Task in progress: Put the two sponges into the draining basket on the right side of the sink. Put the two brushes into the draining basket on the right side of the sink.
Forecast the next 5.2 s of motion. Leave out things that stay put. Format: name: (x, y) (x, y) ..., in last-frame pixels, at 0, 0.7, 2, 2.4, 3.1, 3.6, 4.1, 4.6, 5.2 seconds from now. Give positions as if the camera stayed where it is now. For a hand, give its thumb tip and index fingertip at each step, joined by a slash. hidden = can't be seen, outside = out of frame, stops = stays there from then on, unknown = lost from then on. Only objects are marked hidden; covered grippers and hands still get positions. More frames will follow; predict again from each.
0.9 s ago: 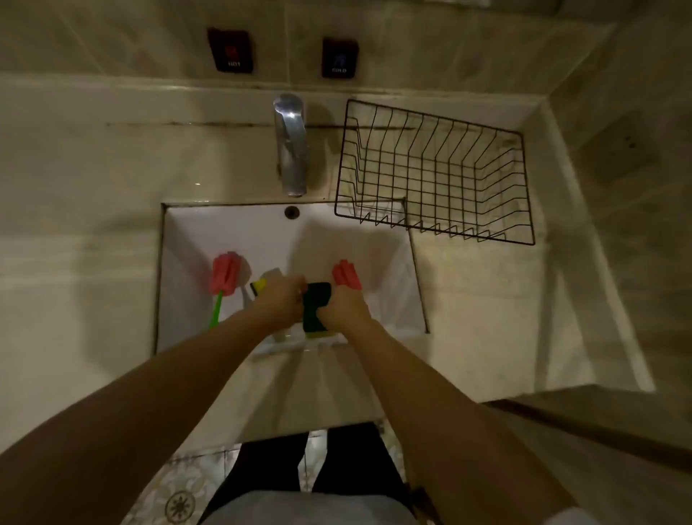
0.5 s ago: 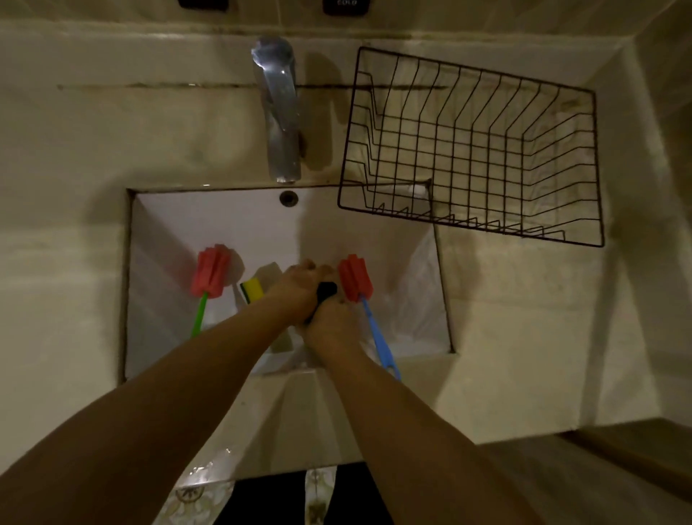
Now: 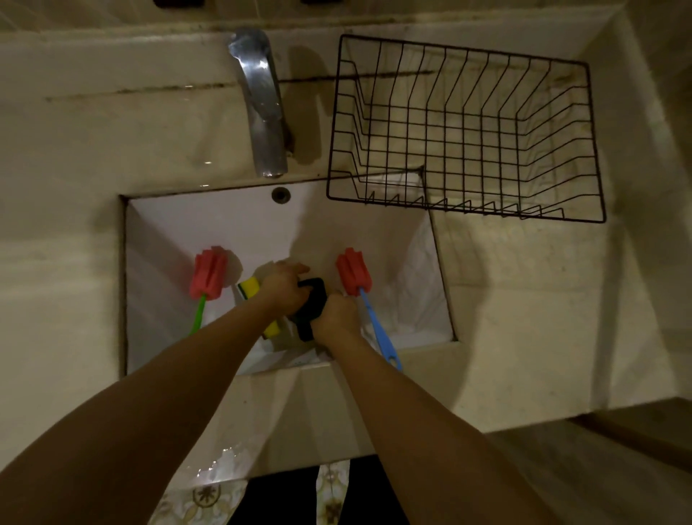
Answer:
green and yellow sponge: (309, 307) (278, 281) (298, 249) (343, 180) (474, 128) (463, 135) (475, 128) (490, 121) (481, 134)
green and yellow sponge: (258, 304) (258, 304) (224, 267) (254, 172) (421, 94) (413, 94) (441, 112) (437, 130) (437, 130)
left hand: (311, 283)/(305, 269) (258, 273)/(255, 283) (259, 285)/(206, 270) (297, 208)/(225, 182) (453, 128)/(384, 87) (436, 116)/(389, 93) (476, 115)/(416, 120) (424, 108)/(407, 127) (243, 248)/(244, 269)
right hand: (318, 317)/(323, 313) (276, 317)/(292, 296) (291, 285)/(322, 253) (334, 217)/(376, 168) (481, 132)/(517, 111) (450, 147)/(494, 124) (499, 112)/(508, 130) (475, 126)/(477, 142) (314, 257)/(326, 257)

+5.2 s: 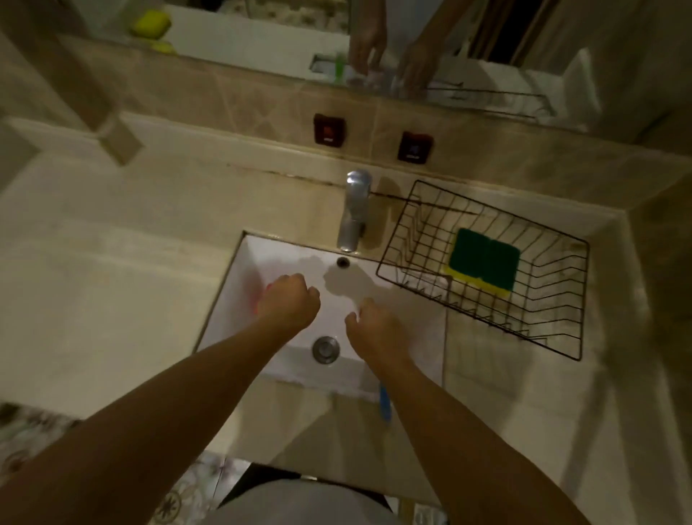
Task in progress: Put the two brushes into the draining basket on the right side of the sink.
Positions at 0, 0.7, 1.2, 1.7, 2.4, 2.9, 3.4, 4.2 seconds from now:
red sponge brush with green handle: (258, 303) (268, 313) (280, 315) (283, 281) (406, 265) (434, 245) (432, 247) (429, 253)
red sponge brush with blue handle: (381, 379) (378, 350) (364, 337) (356, 299) (484, 312) (519, 297) (527, 284) (540, 281)
left hand: (311, 288)/(306, 302) (270, 338)/(261, 325) (272, 332)/(271, 332) (275, 292)/(270, 306) (408, 277)/(397, 291) (446, 250)/(449, 262) (445, 247)/(452, 258) (447, 248)/(444, 262)
right hand: (353, 310)/(361, 314) (379, 365)/(384, 361) (367, 348)/(369, 345) (359, 310)/(362, 310) (481, 324)/(490, 315) (517, 309)/(521, 308) (522, 296)/(527, 297) (539, 286)/(536, 290)

